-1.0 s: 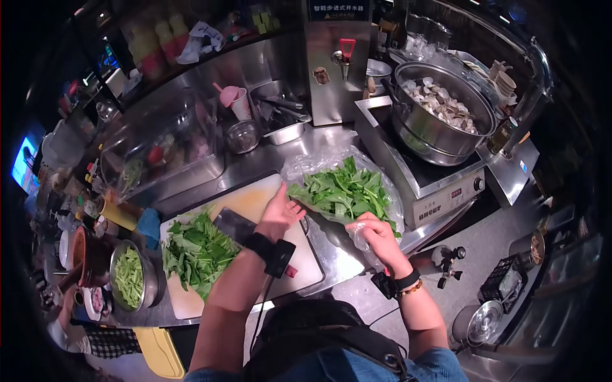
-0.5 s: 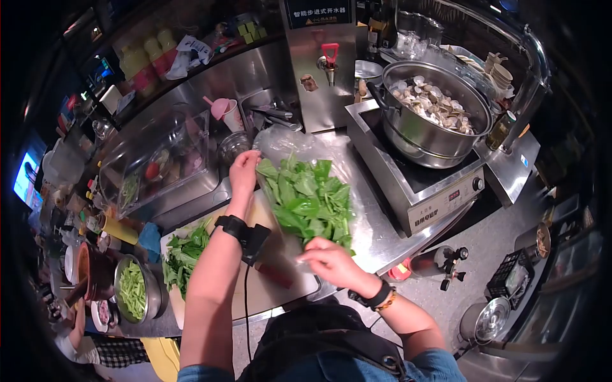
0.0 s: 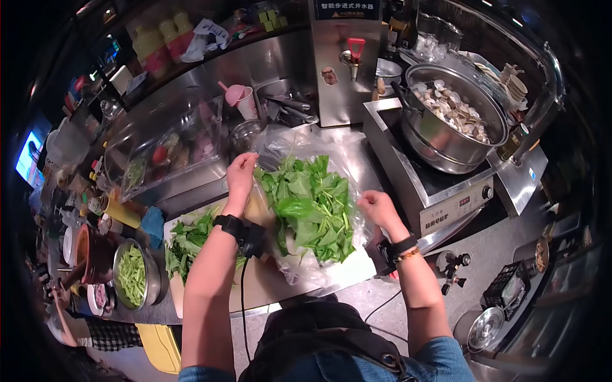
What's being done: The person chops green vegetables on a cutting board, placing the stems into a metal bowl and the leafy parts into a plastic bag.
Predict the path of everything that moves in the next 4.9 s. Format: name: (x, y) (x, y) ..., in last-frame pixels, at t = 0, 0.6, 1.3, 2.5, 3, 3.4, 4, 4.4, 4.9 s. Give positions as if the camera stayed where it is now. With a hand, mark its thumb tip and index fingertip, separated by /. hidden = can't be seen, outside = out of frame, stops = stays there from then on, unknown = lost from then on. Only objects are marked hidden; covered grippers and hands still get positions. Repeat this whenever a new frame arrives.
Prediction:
clear plastic bag of leafy greens: (308, 205) (314, 181) (309, 178) (320, 184) stops
cleaver with red handle: (265, 256) (265, 256) (265, 256) (246, 234) (275, 233) (263, 258) (239, 261) (319, 240) (358, 190)
pile of chopped green leaves: (191, 244) (191, 244) (191, 244) (191, 244) (203, 261) (203, 261) (185, 244) (279, 209) (307, 191)
left hand: (252, 156)/(255, 155) (235, 152)/(238, 150) (306, 215)/(295, 184) (246, 285)/(233, 254) (197, 260)/(179, 228) (219, 267)/(199, 234) (207, 251)/(190, 229) (297, 223)/(276, 188) (314, 197)/(307, 171)
right hand: (362, 199)/(366, 192) (422, 158)/(420, 153) (323, 170)/(312, 162) (272, 283)/(262, 267) (261, 276)/(264, 265) (240, 294)/(239, 297) (215, 286)/(217, 288) (296, 267)/(295, 269) (362, 228)/(366, 213)

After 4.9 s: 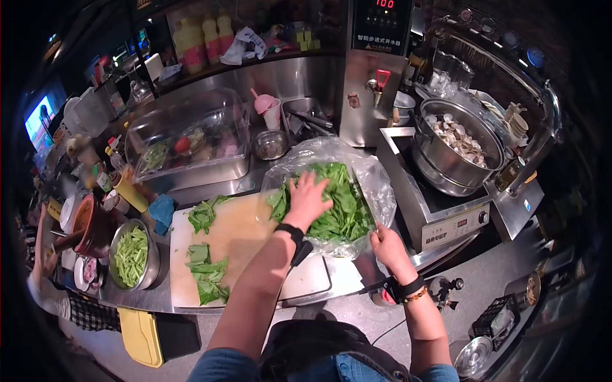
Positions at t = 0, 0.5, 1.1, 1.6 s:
cleaver with red handle: (367, 205) (369, 190) (290, 199) (232, 209)
left hand: (330, 204)/(326, 181) (319, 172)/(310, 161) (246, 207)/(247, 210) (216, 215)/(206, 201)
right hand: (372, 235)/(375, 223) (371, 222)/(371, 217) (298, 235)/(295, 234) (235, 221)/(236, 211)

